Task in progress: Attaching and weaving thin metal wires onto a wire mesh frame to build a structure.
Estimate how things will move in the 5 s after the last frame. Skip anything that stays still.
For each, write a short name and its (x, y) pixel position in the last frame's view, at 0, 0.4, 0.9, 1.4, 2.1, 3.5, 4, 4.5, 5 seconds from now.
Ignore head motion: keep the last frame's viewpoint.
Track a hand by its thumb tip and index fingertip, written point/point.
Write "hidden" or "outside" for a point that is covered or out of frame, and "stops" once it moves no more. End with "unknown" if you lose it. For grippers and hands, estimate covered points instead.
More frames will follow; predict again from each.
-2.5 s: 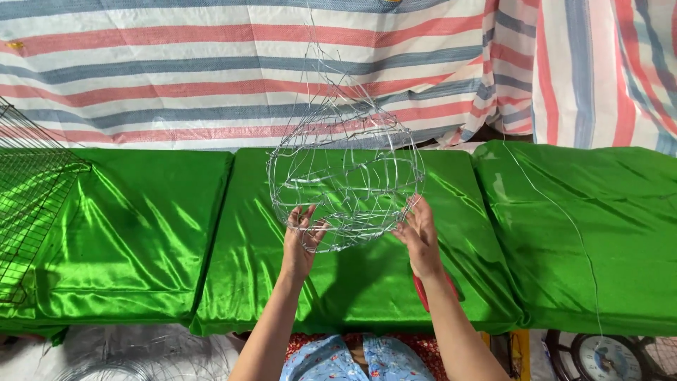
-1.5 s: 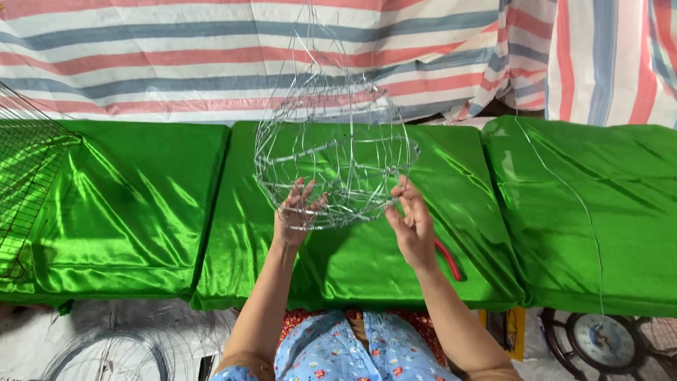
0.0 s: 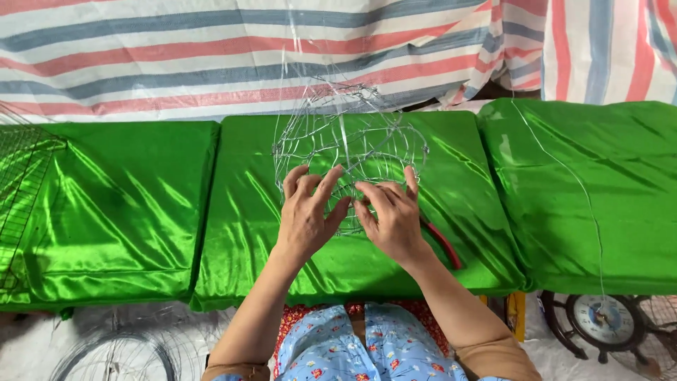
left hand: (348, 195)/(341, 168) (344, 195)/(339, 170) (344, 197)/(341, 174) (354, 181)/(338, 182) (355, 174)/(342, 167) (362, 163)/(345, 159) (347, 162)/(334, 147) (363, 205)/(341, 143) (358, 207)/(354, 150)
right hand: (356, 199)/(358, 184) (358, 201)/(357, 190) (378, 200)/(368, 164) (366, 193)/(363, 167) (366, 188)/(364, 164) (368, 136)/(367, 111) (361, 196)/(369, 180) (358, 208)/(369, 195) (376, 203)/(377, 187)

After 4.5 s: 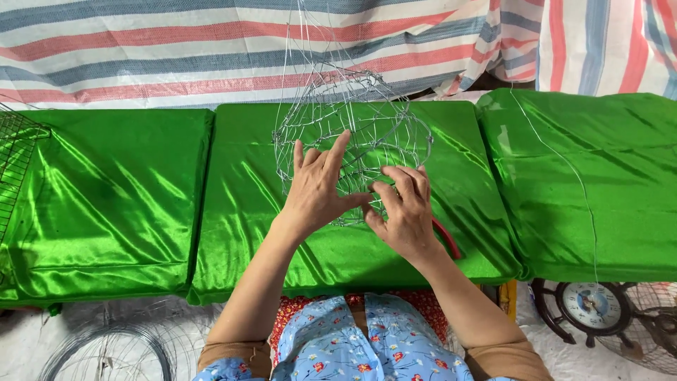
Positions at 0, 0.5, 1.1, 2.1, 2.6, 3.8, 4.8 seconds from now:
round silver wire mesh frame: (352, 147) (350, 145) (351, 140) (350, 142) (349, 143) (367, 168) (370, 173)
left hand: (367, 196)/(346, 132) (362, 198)/(359, 140) (364, 186)/(358, 135) (358, 190)/(356, 139) (362, 194)/(354, 140) (379, 228)/(369, 185) (384, 243)/(391, 219)
right hand: (362, 200)/(374, 186) (381, 194)/(382, 178) (372, 210)/(386, 206) (375, 207)/(393, 191) (370, 211)/(395, 189) (387, 226)/(413, 207) (386, 241)/(420, 219)

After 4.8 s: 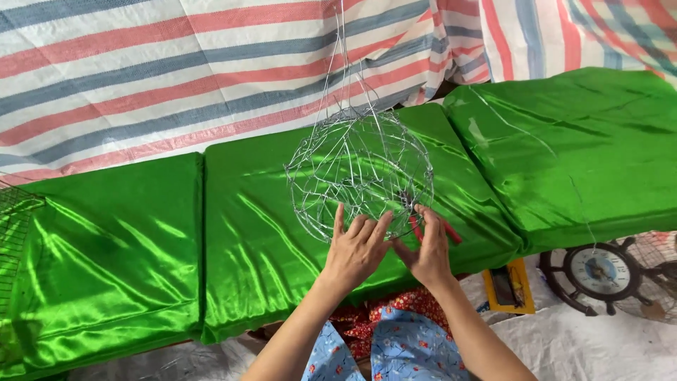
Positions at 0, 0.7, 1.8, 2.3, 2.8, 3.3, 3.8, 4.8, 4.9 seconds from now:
round silver wire mesh frame: (360, 178) (356, 176) (350, 142) (347, 150) (344, 148) (361, 135) (363, 135) (371, 131) (371, 131)
left hand: (387, 240)/(389, 214) (361, 235)/(338, 214) (365, 199)/(355, 181) (365, 201)/(368, 175) (360, 199)/(350, 171) (356, 192)/(337, 162) (362, 165)/(349, 160) (367, 159)/(345, 156) (367, 159)/(347, 159)
right hand: (389, 240)/(416, 212) (381, 237)/(410, 200) (366, 166)/(390, 143) (396, 151)/(400, 139) (377, 148)/(392, 128) (395, 138)/(410, 117) (391, 151)/(408, 119) (368, 150)/(369, 119) (369, 153)/(372, 122)

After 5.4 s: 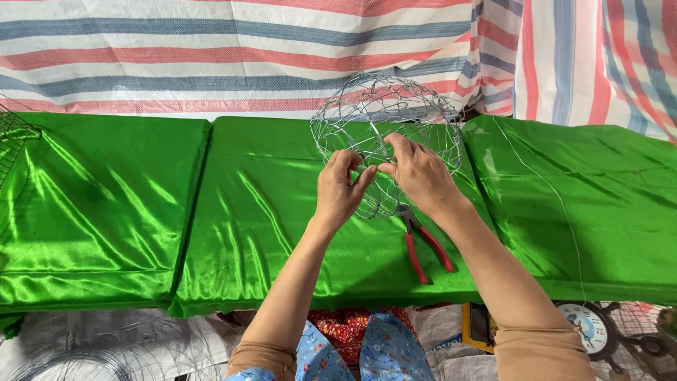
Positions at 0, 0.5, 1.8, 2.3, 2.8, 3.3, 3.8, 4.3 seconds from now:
right hand: (378, 167)/(386, 137) (376, 168)/(384, 137) (403, 147)/(404, 133) (378, 174)/(393, 137) (375, 171)/(388, 148) (380, 169)/(390, 151) (384, 162)/(387, 152) (381, 168)/(387, 158)

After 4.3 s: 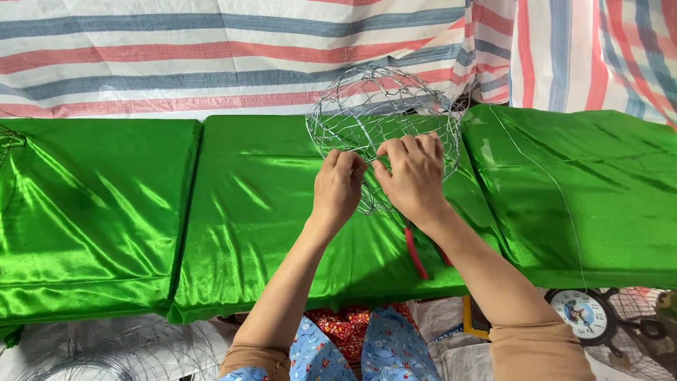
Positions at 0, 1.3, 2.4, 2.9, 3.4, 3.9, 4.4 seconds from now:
round silver wire mesh frame: (383, 138) (401, 141) (339, 125) (319, 143) (319, 136) (321, 142) (324, 152)
left hand: (363, 166)/(359, 165) (350, 166)/(334, 157) (338, 193)/(324, 178) (323, 201)/(318, 183) (319, 175)/(300, 152) (309, 184)/(302, 161) (318, 165)/(301, 144)
right hand: (378, 163)/(384, 153) (414, 167)/(414, 163) (417, 134)/(428, 117) (364, 138)/(369, 135) (326, 199)/(350, 157) (347, 189)/(353, 178) (347, 213)/(350, 210)

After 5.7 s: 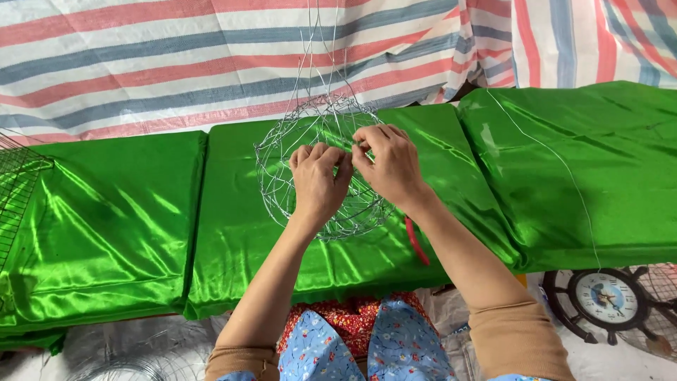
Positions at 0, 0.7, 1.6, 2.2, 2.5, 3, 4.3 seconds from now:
round silver wire mesh frame: (329, 167) (325, 170) (327, 173) (325, 173) (324, 174) (322, 174) (330, 139)
left hand: (350, 158)/(345, 167) (353, 161)/(345, 174) (353, 161)/(345, 176) (357, 162)/(347, 174) (354, 164)/(344, 175) (350, 166)/(345, 173) (303, 44)/(310, 53)
right hand: (357, 146)/(358, 143) (360, 151)/(357, 146) (363, 166)/(358, 155) (368, 163)/(343, 142) (361, 169)/(322, 135) (360, 167)/(318, 142) (361, 159)/(331, 122)

